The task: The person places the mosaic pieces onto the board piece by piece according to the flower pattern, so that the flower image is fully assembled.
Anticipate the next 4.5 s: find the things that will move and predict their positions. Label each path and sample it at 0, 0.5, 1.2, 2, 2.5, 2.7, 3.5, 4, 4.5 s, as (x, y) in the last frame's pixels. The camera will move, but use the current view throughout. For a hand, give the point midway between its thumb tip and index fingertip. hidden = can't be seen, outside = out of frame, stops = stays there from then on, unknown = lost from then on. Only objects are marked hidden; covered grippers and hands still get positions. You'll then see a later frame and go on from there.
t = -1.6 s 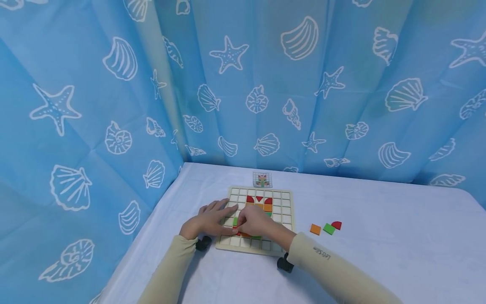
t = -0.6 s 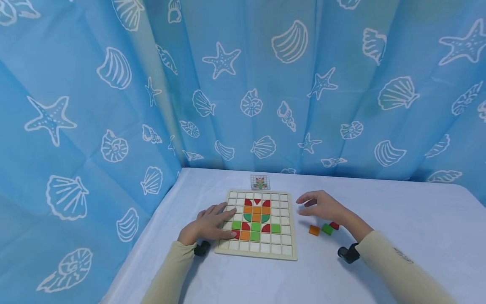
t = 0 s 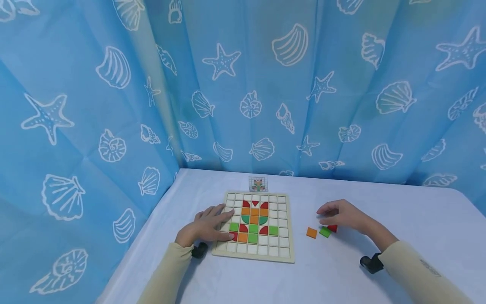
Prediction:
orange square mosaic tile: (311, 232) (311, 232) (312, 231) (310, 228) (302, 216) (296, 214) (269, 226) (263, 235) (263, 238)
right hand: (317, 215) (316, 224) (312, 229) (310, 226) (300, 216) (294, 213) (270, 222) (265, 231) (264, 235)

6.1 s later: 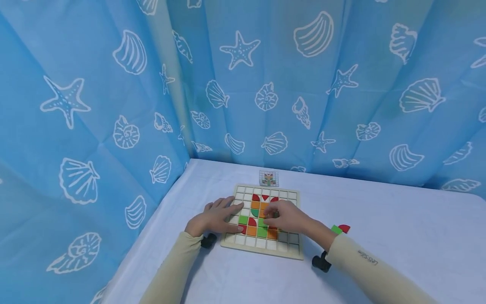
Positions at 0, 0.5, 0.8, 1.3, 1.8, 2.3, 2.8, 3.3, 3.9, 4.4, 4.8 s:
red quarter-circle mosaic tile: (345, 228) (345, 228) (345, 228) (345, 228) (348, 229) (345, 226) (346, 218) (345, 215) (313, 206) (292, 218) (285, 228)
right hand: (266, 217) (303, 213) (322, 217) (337, 226) (345, 229) (343, 227) (344, 219) (341, 212) (313, 204) (293, 213) (287, 225)

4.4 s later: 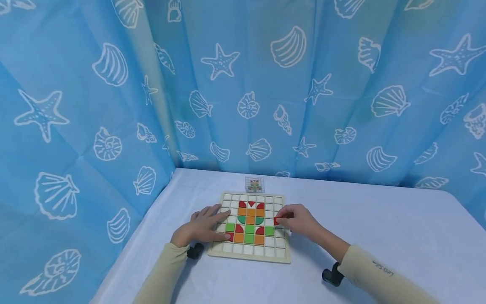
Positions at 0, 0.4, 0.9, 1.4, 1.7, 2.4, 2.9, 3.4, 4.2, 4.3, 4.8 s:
red quarter-circle mosaic tile: (277, 221) (271, 232) (269, 240) stops
right hand: (278, 217) (273, 229) (271, 235) (271, 238) (271, 236) (271, 226) (295, 211) (314, 220) (317, 227) stops

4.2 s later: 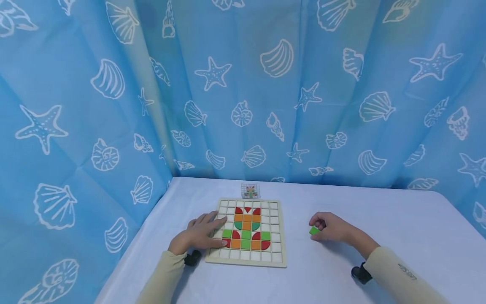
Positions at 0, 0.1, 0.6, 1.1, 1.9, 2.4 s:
green square mosaic tile: (314, 231) (314, 230) (313, 229) (289, 220) (243, 249) (243, 253)
right hand: (311, 229) (312, 229) (313, 229) (288, 218) (246, 244) (247, 249)

